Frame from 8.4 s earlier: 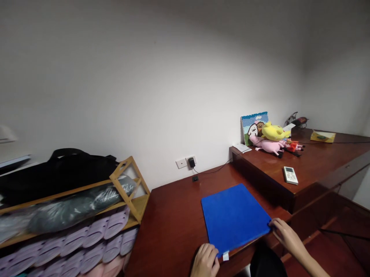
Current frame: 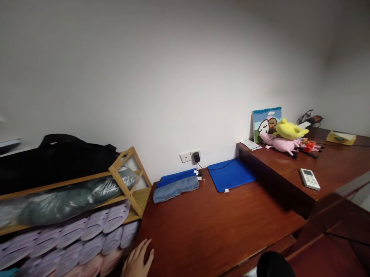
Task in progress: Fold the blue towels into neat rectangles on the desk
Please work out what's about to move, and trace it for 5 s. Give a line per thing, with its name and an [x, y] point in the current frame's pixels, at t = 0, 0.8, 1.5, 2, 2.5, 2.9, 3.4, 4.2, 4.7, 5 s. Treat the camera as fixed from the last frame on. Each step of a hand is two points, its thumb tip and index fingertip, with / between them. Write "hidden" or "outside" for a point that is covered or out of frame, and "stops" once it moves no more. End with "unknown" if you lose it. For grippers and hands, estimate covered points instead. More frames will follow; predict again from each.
gray-blue hand towel: [176, 189] [176, 189] [176, 189] [176, 189] [176, 189] [176, 189] [176, 189] [179, 230] [178, 234] [177, 235]
left hand: [150, 251]/[151, 241] [150, 252]/[151, 241] [150, 253]/[151, 242] [149, 253]/[151, 242] [149, 253]/[150, 242] [149, 254]/[151, 243] [148, 257]/[151, 244] [147, 255]/[149, 244] [145, 254]/[148, 245] [155, 258]/[160, 249]

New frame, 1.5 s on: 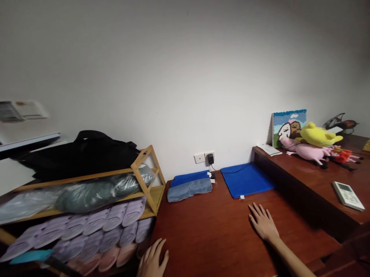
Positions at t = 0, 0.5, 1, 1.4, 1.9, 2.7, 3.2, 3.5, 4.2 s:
gray-blue hand towel: [190, 190] [190, 190] [190, 190] [190, 190] [190, 190] [193, 232] [193, 237] [193, 238] [194, 239]
left hand: [165, 252]/[166, 240] [165, 252]/[166, 240] [164, 252]/[165, 240] [165, 253]/[166, 241] [163, 255]/[166, 242] [163, 253]/[164, 242] [161, 252]/[164, 243] [171, 259]/[175, 250] unknown
right hand: [250, 216]/[250, 205] [252, 215]/[251, 208] [254, 218]/[250, 214] [253, 217]/[249, 214] [201, 203]/[199, 194] [221, 260]/[213, 253] [215, 269]/[211, 267] [219, 266]/[216, 257] [216, 261]/[217, 254]

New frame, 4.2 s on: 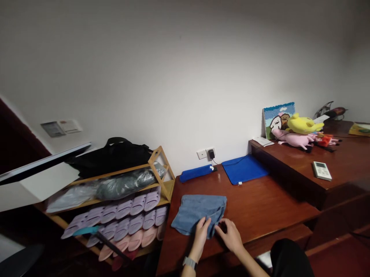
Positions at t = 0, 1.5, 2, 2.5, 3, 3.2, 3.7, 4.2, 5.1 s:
gray-blue hand towel: [200, 213] [191, 219] [204, 228] [227, 244] [227, 209] [224, 179] [224, 216] [225, 219] [223, 211]
right hand: [217, 225]/[219, 222] [208, 220]/[212, 221] [281, 171]/[277, 169] [317, 190]/[314, 183] [282, 157]/[283, 159] [297, 154]/[295, 153] [286, 222]/[285, 221] [285, 215]/[284, 214] [242, 189]/[241, 184]

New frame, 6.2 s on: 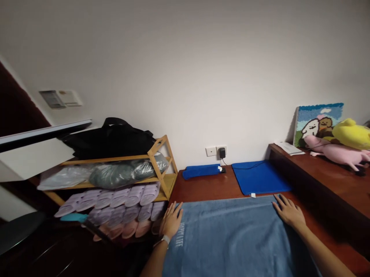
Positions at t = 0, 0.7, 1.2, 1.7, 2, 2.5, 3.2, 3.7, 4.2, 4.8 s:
left hand: [181, 210]/[181, 203] [179, 210]/[181, 203] [179, 209]/[181, 203] [180, 208]/[181, 202] [180, 208]/[181, 203] [183, 215]/[184, 206] [185, 219]/[186, 210] [185, 218]/[185, 210] [177, 242]/[180, 229] [170, 254]/[175, 237]
right hand: [274, 203]/[275, 195] [249, 205]/[248, 196] [271, 204]/[269, 196] [274, 203]/[273, 195] [275, 203]/[273, 195] [275, 204]/[273, 195] [232, 223]/[231, 209] [286, 220]/[283, 210] [289, 239]/[283, 224] [290, 239]/[283, 224]

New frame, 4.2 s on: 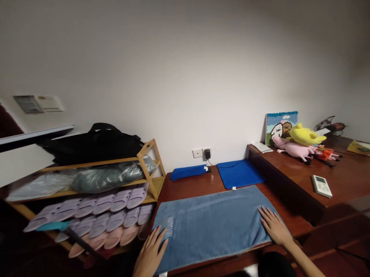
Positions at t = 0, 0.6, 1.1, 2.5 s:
left hand: [165, 238]/[168, 227] [158, 250]/[163, 235] [158, 250]/[161, 236] [157, 251]/[161, 237]
right hand: [260, 222]/[257, 211] [261, 222]/[257, 211] [242, 223]/[239, 211] [220, 219]/[218, 208]

